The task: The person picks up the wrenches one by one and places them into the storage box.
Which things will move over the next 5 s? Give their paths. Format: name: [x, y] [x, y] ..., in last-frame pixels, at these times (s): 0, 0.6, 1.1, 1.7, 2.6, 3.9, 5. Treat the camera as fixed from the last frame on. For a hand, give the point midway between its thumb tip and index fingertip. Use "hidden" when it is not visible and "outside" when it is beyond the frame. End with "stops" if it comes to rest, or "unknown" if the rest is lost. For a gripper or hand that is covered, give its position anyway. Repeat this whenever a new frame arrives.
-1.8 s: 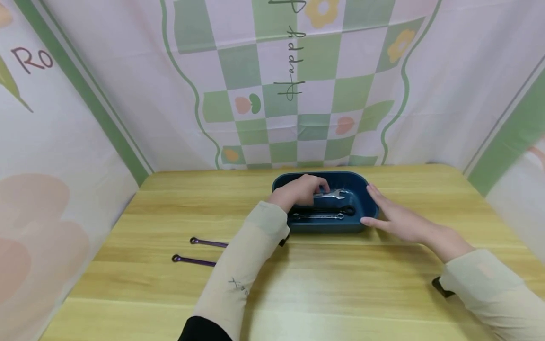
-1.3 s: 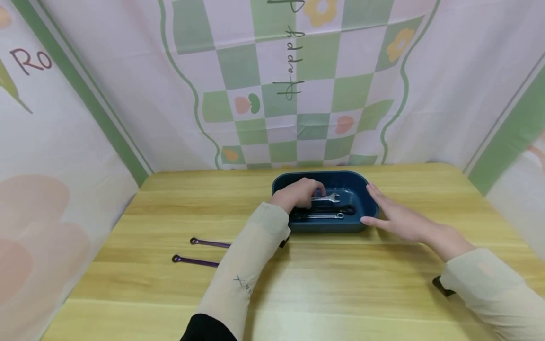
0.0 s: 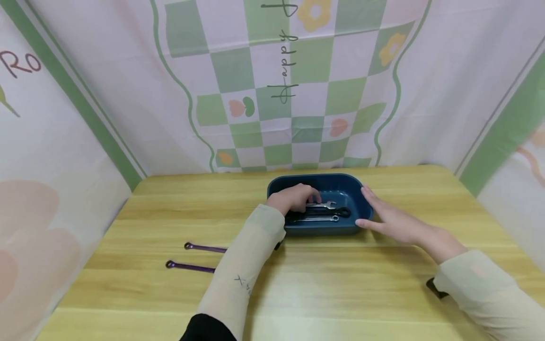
left hand: [323, 205] [323, 207] [323, 206] [325, 205] [327, 196] [287, 212] [255, 245]

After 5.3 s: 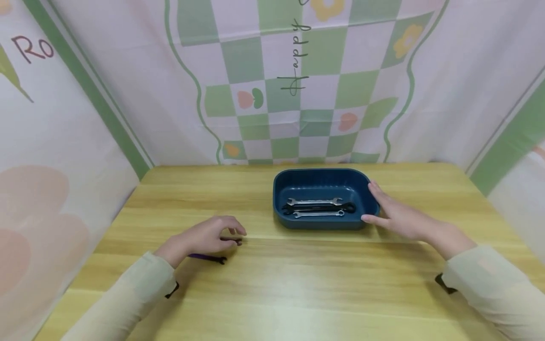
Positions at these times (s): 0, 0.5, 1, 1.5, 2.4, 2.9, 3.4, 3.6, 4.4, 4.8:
purple wrench: [222, 239] [222, 239] [218, 237] [218, 237] [218, 235] [223, 232] [225, 227] [228, 225] [231, 213] [232, 208]
left hand: [252, 240] [240, 239] [234, 240] [233, 239] [233, 235] [238, 233] [241, 229] [242, 225] [242, 213] [245, 209]

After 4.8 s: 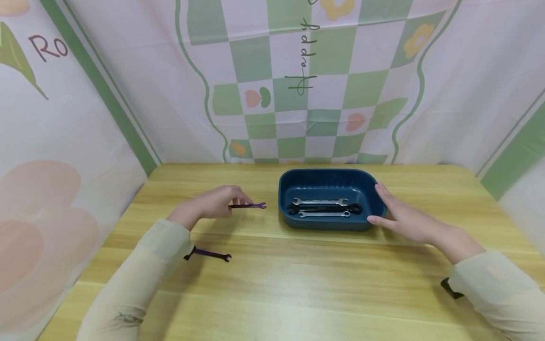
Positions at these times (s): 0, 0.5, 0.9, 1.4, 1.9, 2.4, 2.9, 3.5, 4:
purple wrench: [238, 207] [242, 203] [247, 198] [255, 193] [267, 192] [279, 192] [289, 191] [300, 190] [314, 189]
left hand: [251, 207] [255, 204] [260, 199] [269, 195] [281, 192] [292, 193] [302, 192] [312, 191] [325, 190]

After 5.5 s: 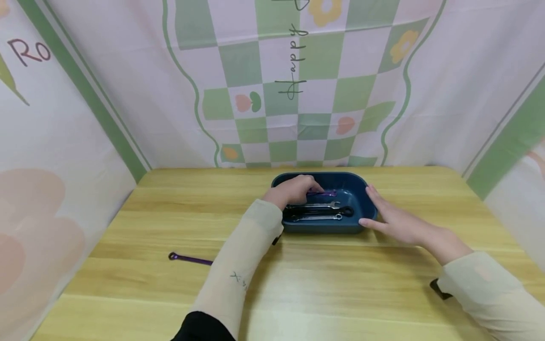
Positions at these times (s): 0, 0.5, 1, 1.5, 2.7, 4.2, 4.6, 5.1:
left hand: [325, 194] [324, 199] [321, 199] [320, 198] [319, 198] [326, 195] [321, 197] [315, 201]

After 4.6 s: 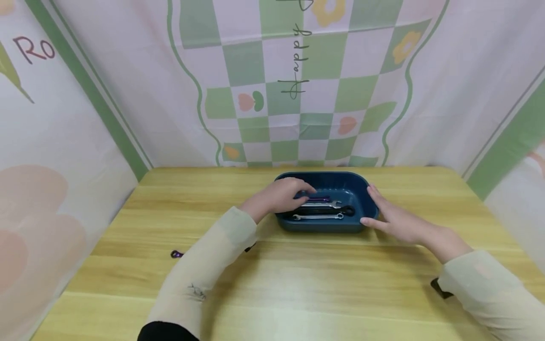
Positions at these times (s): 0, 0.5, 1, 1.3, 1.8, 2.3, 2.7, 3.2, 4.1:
left hand: [323, 196] [317, 201] [303, 206] [294, 211] [284, 216] [274, 230] [260, 237] [248, 245] [238, 260]

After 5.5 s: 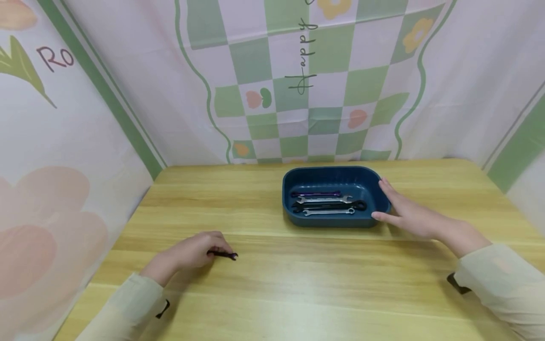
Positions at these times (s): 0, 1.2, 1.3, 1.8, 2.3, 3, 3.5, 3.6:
purple wrench: [211, 253] [212, 249] [212, 250] [214, 248] [218, 244] [229, 233] [236, 226] [239, 226]
left hand: [235, 255] [232, 250] [233, 250] [233, 249] [237, 245] [248, 235] [256, 229] [257, 228]

